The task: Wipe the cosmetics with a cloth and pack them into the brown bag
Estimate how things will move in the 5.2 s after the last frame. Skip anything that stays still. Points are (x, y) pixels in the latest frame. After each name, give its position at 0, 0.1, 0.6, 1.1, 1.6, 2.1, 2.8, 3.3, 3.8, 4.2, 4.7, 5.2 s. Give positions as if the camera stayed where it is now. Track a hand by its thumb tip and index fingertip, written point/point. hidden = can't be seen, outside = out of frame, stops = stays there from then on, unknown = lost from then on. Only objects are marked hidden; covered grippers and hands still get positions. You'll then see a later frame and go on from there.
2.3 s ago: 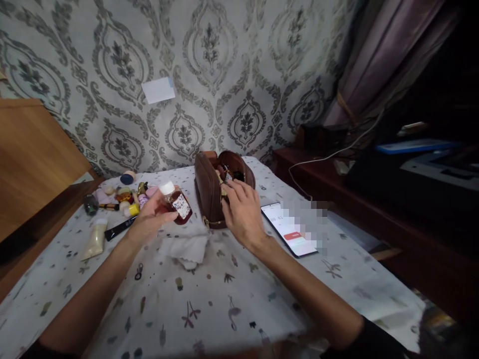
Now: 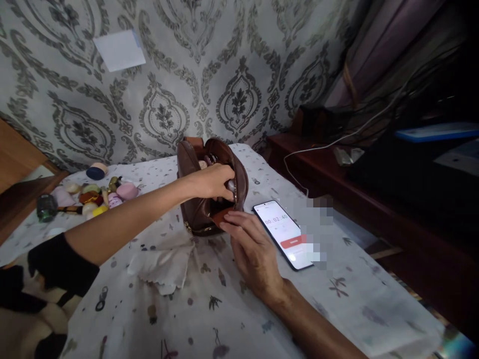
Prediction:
white wiping cloth: (161, 265) (161, 265) (161, 265) (161, 265) (161, 265) (161, 265) (161, 265) (161, 265) (140, 262) stops
left hand: (231, 198)/(227, 195) (231, 198)/(227, 195) (221, 184)/(223, 178) (227, 188)/(228, 187) (229, 190)/(225, 188) (229, 190)/(226, 187) (192, 181)/(198, 179) (138, 243)/(146, 243) (119, 237)/(125, 236) (121, 239)/(128, 238) (115, 237)/(122, 234) (82, 199)/(81, 194)
right hand: (235, 232)/(215, 225) (235, 232)/(215, 225) (235, 236)/(214, 222) (232, 238)/(212, 225) (233, 240)/(211, 229) (233, 240)/(212, 230) (235, 240)/(214, 231) (217, 252)/(194, 254) (139, 262)/(126, 263) (139, 258)/(128, 260) (142, 256)/(131, 259) (142, 255)/(132, 258)

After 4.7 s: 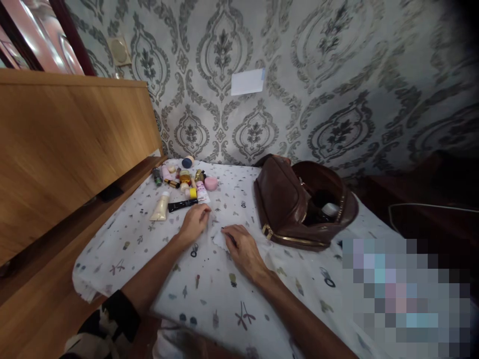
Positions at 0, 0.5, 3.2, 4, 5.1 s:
white wiping cloth: (220, 239) (221, 240) (221, 241) (222, 239) (238, 232)
cream tube with white cap: (160, 207) (160, 207) (160, 207) (162, 207) (263, 220)
left hand: (206, 214)/(211, 213) (184, 178)/(183, 174) unknown
right hand: (227, 236)/(219, 235) (227, 236)/(220, 234) (228, 236)/(219, 234) (227, 236)/(219, 233) (269, 218)/(261, 212)

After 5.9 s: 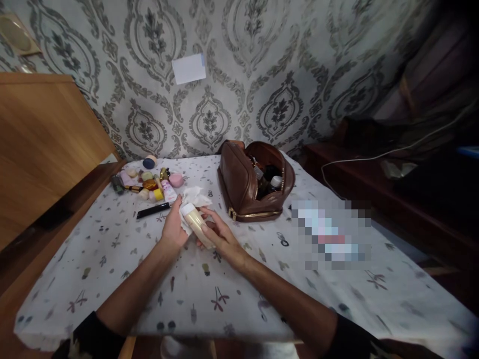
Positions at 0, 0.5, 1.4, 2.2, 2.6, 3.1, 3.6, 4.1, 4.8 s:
white wiping cloth: (192, 200) (198, 213) (203, 219) (207, 226) (209, 229) (212, 228) (214, 230) stops
cream tube with white cap: (197, 224) (209, 216) (220, 213) (305, 163) (284, 174) (271, 185) (266, 182) (265, 186) (263, 191)
left hand: (182, 193)/(195, 196) (197, 205)/(205, 208) (216, 218)/(216, 223) (221, 224)/(218, 230) (220, 225)/(218, 233) (223, 227)/(219, 232) (226, 229)/(221, 236) stops
right hand: (200, 225)/(197, 211) (208, 220)/(213, 203) (222, 207)/(214, 205) (308, 177)/(306, 179) (289, 160)/(304, 168) (257, 174)/(264, 174) (273, 180)/(260, 187) (271, 183)/(263, 188) (270, 185)/(263, 189)

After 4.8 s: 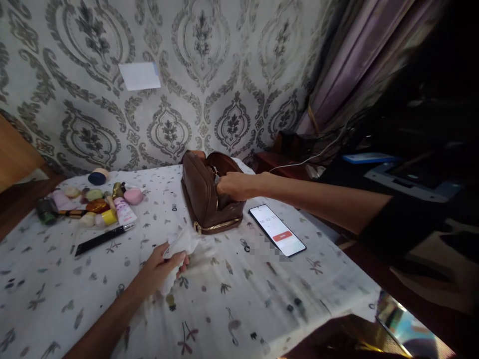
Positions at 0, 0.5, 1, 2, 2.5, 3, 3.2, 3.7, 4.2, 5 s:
white wiping cloth: (178, 253) (178, 253) (176, 254) (140, 230) (127, 221) (131, 221) (124, 222) (79, 226) (44, 241) (103, 218)
right hand: (229, 194)/(224, 198) (229, 199)/(225, 198) (227, 186)/(221, 187) (148, 244)/(145, 236) (151, 251)/(148, 250) (155, 253)/(149, 253) (167, 238)/(157, 237) (223, 190)/(219, 189) (217, 190)/(215, 188) (223, 188)/(227, 197)

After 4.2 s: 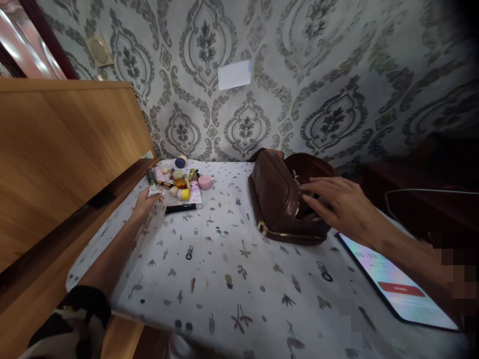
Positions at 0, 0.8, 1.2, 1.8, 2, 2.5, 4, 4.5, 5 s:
white wiping cloth: (154, 197) (183, 194) (192, 203) (217, 242) (217, 248) (227, 246) (229, 259) stops
small jar with yellow lid: (183, 194) (186, 192) (205, 197) (235, 241) (234, 241) (254, 232) (255, 220) (290, 187) (313, 183)
left hand: (163, 194)/(161, 190) (185, 199)/(183, 194) (211, 204)/(205, 192) (224, 212)/(229, 226) (224, 214)/(231, 231) (239, 261)/(237, 239) (270, 217)/(261, 216) (312, 185)/(297, 181) (331, 183)/(313, 180)
right hand: (303, 196)/(298, 193) (313, 196)/(314, 207) (301, 202)/(287, 197) (225, 254)/(228, 224) (222, 253)/(229, 230) (242, 236)/(252, 221) (283, 237)/(294, 207) (281, 232)/(284, 206) (294, 231)/(285, 219)

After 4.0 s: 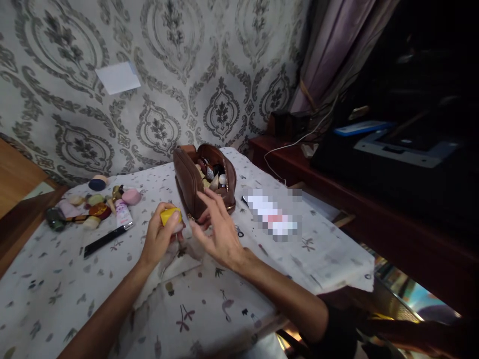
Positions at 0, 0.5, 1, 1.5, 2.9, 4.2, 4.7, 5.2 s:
small jar with yellow lid: (171, 218) (181, 179) (209, 167) (205, 178) hidden (206, 189) (203, 191) (201, 193)
left hand: (179, 211)/(177, 212) (188, 175)/(184, 173) (215, 165)/(207, 166) (205, 184)/(201, 180) (211, 194)/(216, 182) (204, 196)/(199, 191) (200, 198)/(197, 193) (191, 192)/(197, 194)
right hand: (191, 224)/(192, 195) (192, 219)/(189, 196) (201, 213)/(196, 206) (213, 196)/(211, 192) (219, 199)/(214, 192) (219, 200)/(214, 195) (218, 201)/(212, 197) (218, 199)/(211, 193)

